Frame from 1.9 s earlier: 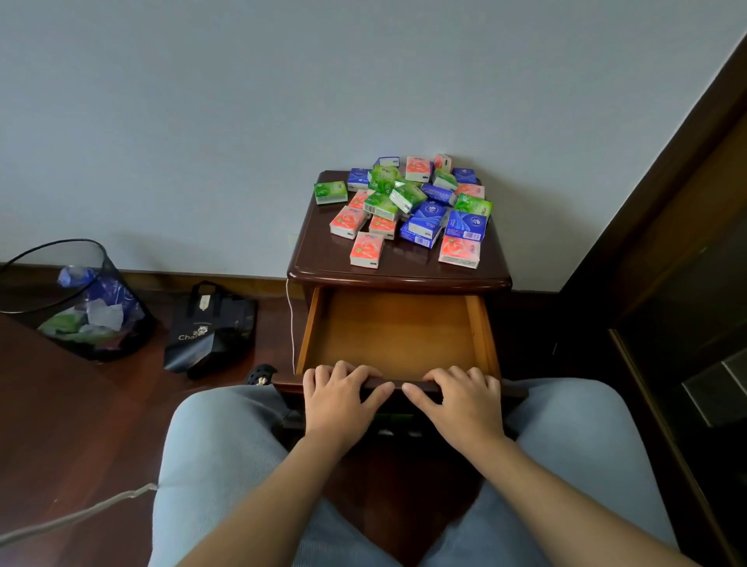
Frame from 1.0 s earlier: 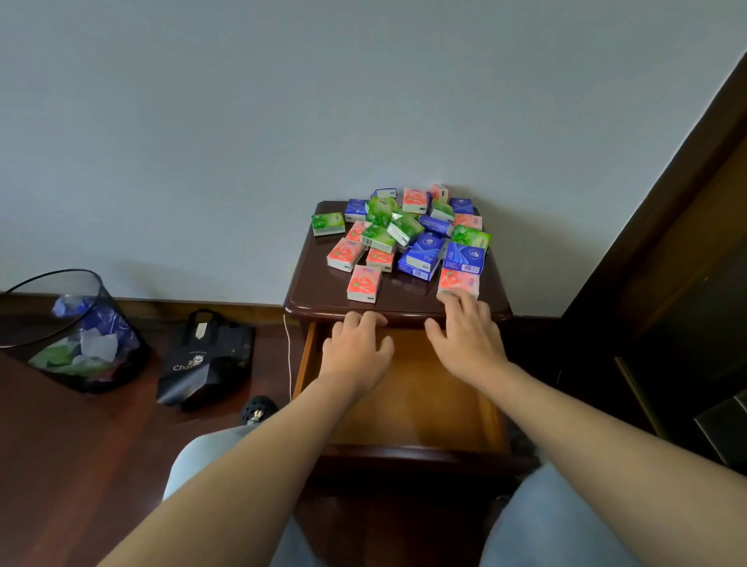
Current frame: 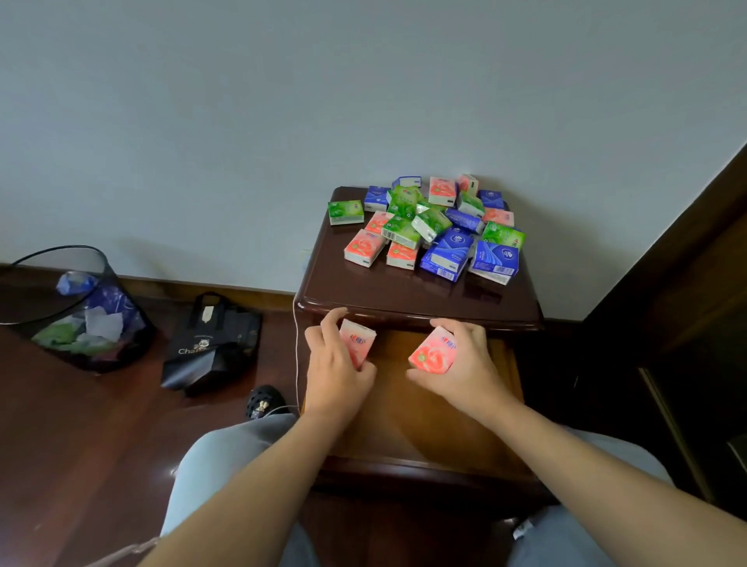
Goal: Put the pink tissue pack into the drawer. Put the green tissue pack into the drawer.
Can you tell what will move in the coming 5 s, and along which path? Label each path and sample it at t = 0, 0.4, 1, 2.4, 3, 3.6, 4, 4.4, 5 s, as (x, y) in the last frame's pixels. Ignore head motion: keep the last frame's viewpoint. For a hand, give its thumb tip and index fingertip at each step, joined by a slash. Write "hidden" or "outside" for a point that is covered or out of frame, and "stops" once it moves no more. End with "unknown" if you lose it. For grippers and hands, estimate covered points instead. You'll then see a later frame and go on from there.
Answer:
pink tissue pack: (434, 351) (399, 398) (345, 355) (336, 351) stops
pink tissue pack: (356, 343) (328, 370) (302, 363) (375, 360) (368, 356) stops
green tissue pack: (431, 222) (431, 222) (431, 222) (431, 222) (431, 222) (431, 222) (428, 222) (437, 213) (413, 308)
green tissue pack: (402, 231) (402, 231) (402, 231) (402, 231) (402, 231) (402, 231) (402, 231) (405, 231) (339, 311)
left hand: (367, 364)/(345, 314) (354, 376)/(321, 346) (308, 368)/(283, 338) (350, 389)/(356, 355) (347, 380)/(348, 353) (364, 303)/(370, 280) (385, 260)/(380, 226) (419, 243)/(385, 211) (350, 336)/(329, 290)
right hand: (405, 374)/(431, 323) (388, 401)/(406, 369) (345, 351)/(367, 346) (377, 359)/(395, 347) (370, 355)/(384, 347) (406, 294)/(412, 280) (414, 233)/(441, 221) (417, 227)/(453, 202) (397, 315)/(416, 288)

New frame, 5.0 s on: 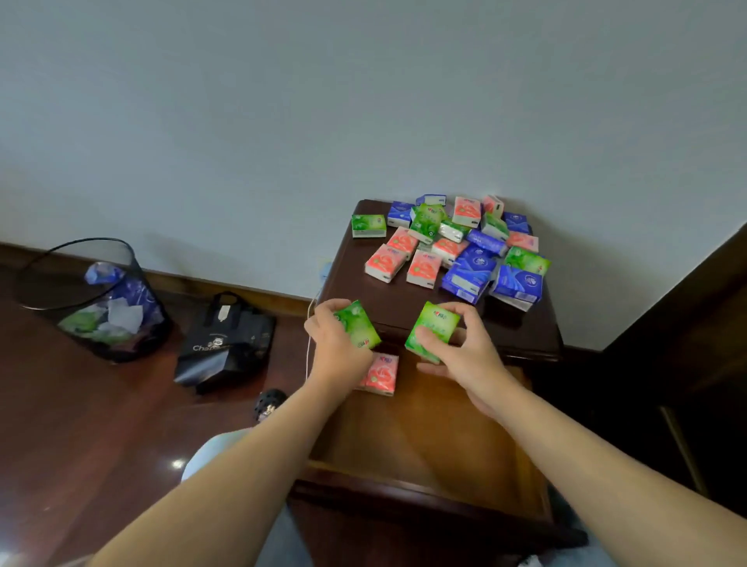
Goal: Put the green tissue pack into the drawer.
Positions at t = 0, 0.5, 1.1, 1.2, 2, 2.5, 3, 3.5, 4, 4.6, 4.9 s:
pink tissue pack: (361, 381) (361, 381) (361, 381) (361, 381) (361, 381) (361, 381) (361, 381) (349, 364) (353, 350) hidden hidden
pink tissue pack: (382, 373) (382, 373) (382, 373) (382, 373) (382, 373) (382, 373) (382, 373) (379, 369) (380, 355) hidden hidden
green tissue pack: (432, 331) (364, 419) (344, 406) (345, 403) (346, 401) (346, 401) (346, 401) (346, 399) (349, 383) (356, 354) (356, 352)
green tissue pack: (356, 326) (306, 381) (306, 380) (306, 379) (379, 381) (378, 417) (377, 410) (376, 406) (381, 388) (386, 359) (386, 358)
left hand: (365, 352)/(348, 305) (324, 382)/(292, 365) (314, 379)/(290, 358) (312, 377)/(289, 357) (324, 378)/(336, 374) (324, 383)/(325, 371) (324, 384)/(325, 371) (324, 383)/(325, 371) (325, 385)/(325, 372) stops
right hand: (415, 336)/(436, 311) (361, 415)/(376, 410) (352, 409)/(359, 407) (352, 406)/(359, 403) (385, 372)/(388, 373) (371, 416)/(402, 388) (346, 432)/(397, 391) (348, 426)/(387, 391) (352, 406)/(404, 374) (360, 372)/(396, 362) (361, 367)/(399, 358)

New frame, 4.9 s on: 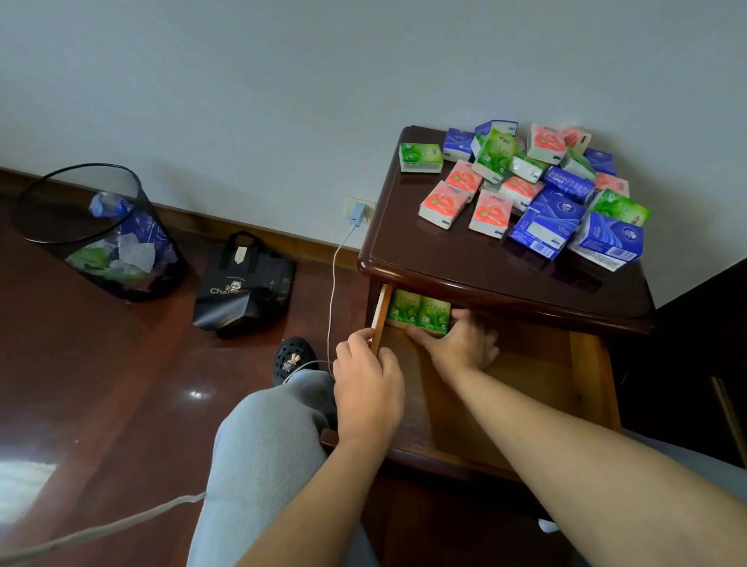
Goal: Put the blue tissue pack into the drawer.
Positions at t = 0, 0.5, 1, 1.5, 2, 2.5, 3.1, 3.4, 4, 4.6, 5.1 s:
blue tissue pack: (612, 237) (612, 237) (617, 235) (606, 240) (566, 293) (417, 371) (395, 345) stops
blue tissue pack: (549, 222) (549, 222) (558, 221) (551, 222) (447, 283) (354, 335) (345, 341) (358, 346) (422, 355) (427, 353) (429, 352)
left hand: (382, 344)/(375, 328) (475, 296)/(474, 271) (565, 246)/(543, 201) (560, 240)/(530, 198) (481, 301)/(452, 276) (381, 338)/(337, 306) (364, 336)/(330, 320) (362, 332)/(347, 324) (376, 339)/(374, 325) (381, 352)/(375, 331) (386, 362)/(375, 329)
right hand: (408, 324)/(449, 316) (568, 259)/(592, 255) (592, 239)/(644, 239) (597, 243)/(625, 249) (564, 281)/(565, 281) (410, 371)/(427, 367) (401, 346)/(413, 347) (413, 347)/(414, 344) (418, 348)/(429, 351) (416, 373)/(443, 358) (403, 372)/(446, 352)

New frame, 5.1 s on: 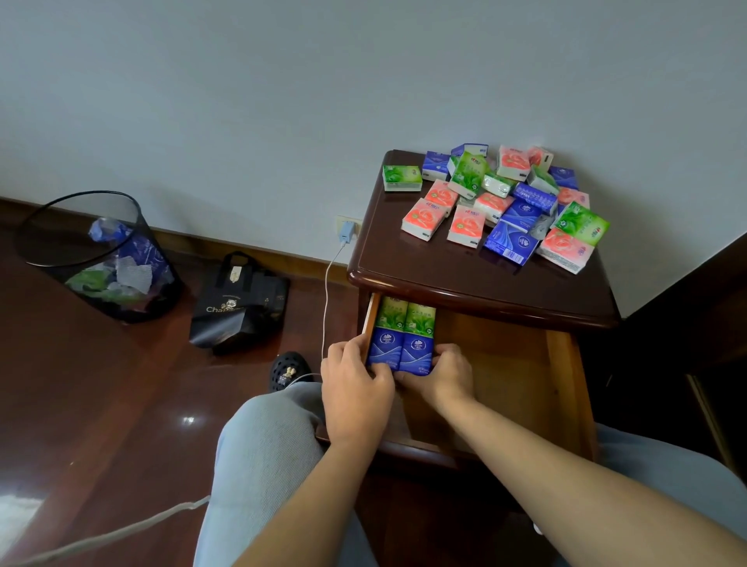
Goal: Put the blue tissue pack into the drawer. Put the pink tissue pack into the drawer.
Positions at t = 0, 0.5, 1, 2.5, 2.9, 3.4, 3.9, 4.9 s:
pink tissue pack: (467, 227) (467, 227) (464, 250) (426, 388) (412, 397) (380, 397) (379, 392) (388, 393)
pink tissue pack: (423, 219) (423, 219) (428, 220) (353, 350) (346, 349) (338, 348) (348, 352) (423, 401)
left hand: (376, 362)/(364, 333) (384, 363)/(376, 332) (424, 248)/(421, 197) (378, 365)/(351, 328) (337, 339)/(332, 327) (344, 347)/(319, 327) (340, 339)/(335, 330) (374, 381)/(366, 341)
right hand: (392, 373)/(433, 355) (450, 264)/(470, 230) (456, 269)/(469, 241) (404, 385)/(414, 371) (399, 391)/(418, 384) (373, 402)/(389, 390) (377, 400)/(388, 391) (419, 395)/(436, 392)

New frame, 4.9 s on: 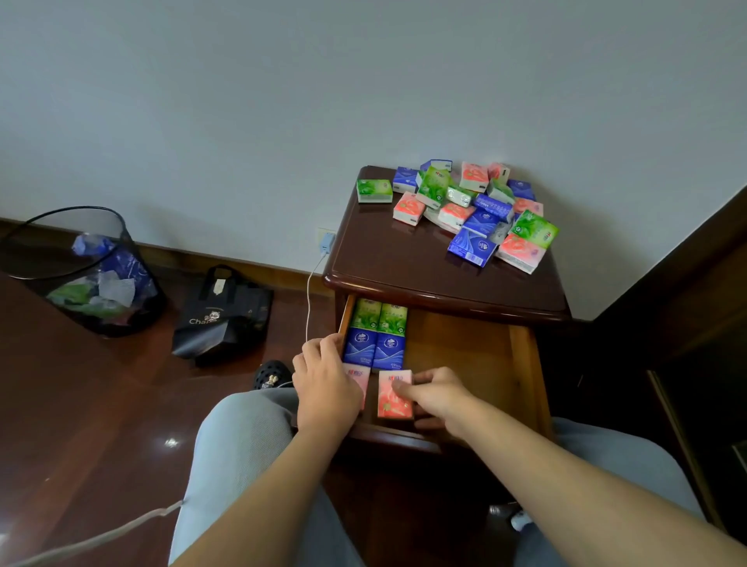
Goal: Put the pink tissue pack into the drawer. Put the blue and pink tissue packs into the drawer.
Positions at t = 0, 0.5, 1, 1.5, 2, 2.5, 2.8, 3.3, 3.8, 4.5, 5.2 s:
pink tissue pack: (394, 394) (382, 392) (380, 386) (389, 398) stops
pink tissue pack: (521, 253) (521, 253) (521, 253) (521, 253) (521, 260) (509, 277) (482, 296) (439, 355) (421, 339) (428, 331) (424, 335)
blue tissue pack: (472, 247) (472, 247) (472, 247) (472, 247) (477, 248) (452, 283) (412, 314) (379, 336) (377, 334) (407, 337) (459, 350)
left hand: (347, 375)/(339, 338) (350, 377)/(338, 336) (348, 378)/(336, 335) (398, 317)/(404, 281) (489, 268)/(480, 226) (468, 290)/(450, 263) (438, 328)/(414, 285) (391, 330)/(376, 315) (375, 324)/(368, 307) (406, 325)/(394, 323) (415, 347)/(425, 324)
right hand: (390, 387)/(407, 385) (372, 393)/(401, 379) (347, 399)/(396, 368) (466, 283)/(474, 272) (507, 286)/(530, 263) (502, 290)/(532, 275) (479, 297)/(492, 276) (443, 349)/(449, 347) (423, 326)/(439, 325) (439, 330)/(428, 347) (459, 347)/(479, 340)

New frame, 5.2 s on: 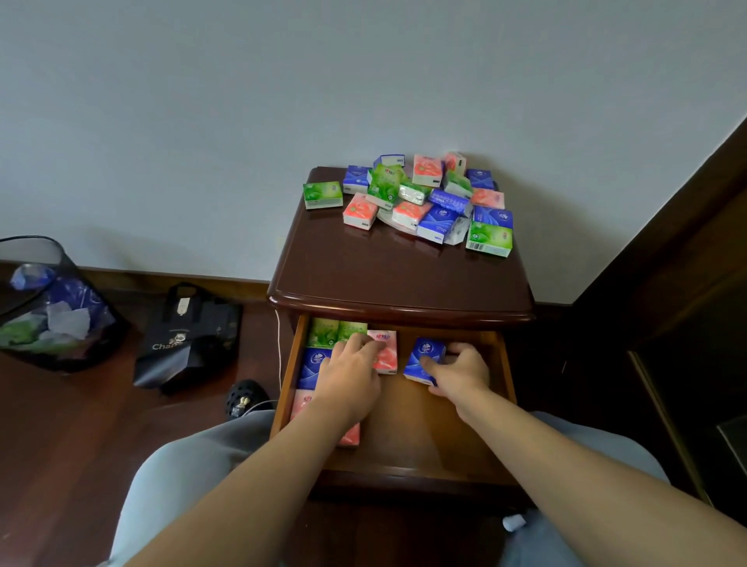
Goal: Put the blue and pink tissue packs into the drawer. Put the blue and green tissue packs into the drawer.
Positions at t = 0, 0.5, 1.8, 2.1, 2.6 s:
blue tissue pack: (425, 360) (411, 350) stops
green tissue pack: (489, 238) (489, 238) (488, 237) (483, 255) (482, 259)
blue tissue pack: (437, 223) (437, 223) (437, 223) (443, 220) (433, 240)
left hand: (373, 365)/(384, 337) (376, 361)/(390, 335) (434, 285)/(437, 262) (443, 257)/(438, 217) (446, 259)/(431, 235)
right hand: (424, 358)/(445, 347) (411, 348)/(425, 334) (468, 265)/(490, 234) (466, 271)/(492, 257) (467, 271)/(497, 251)

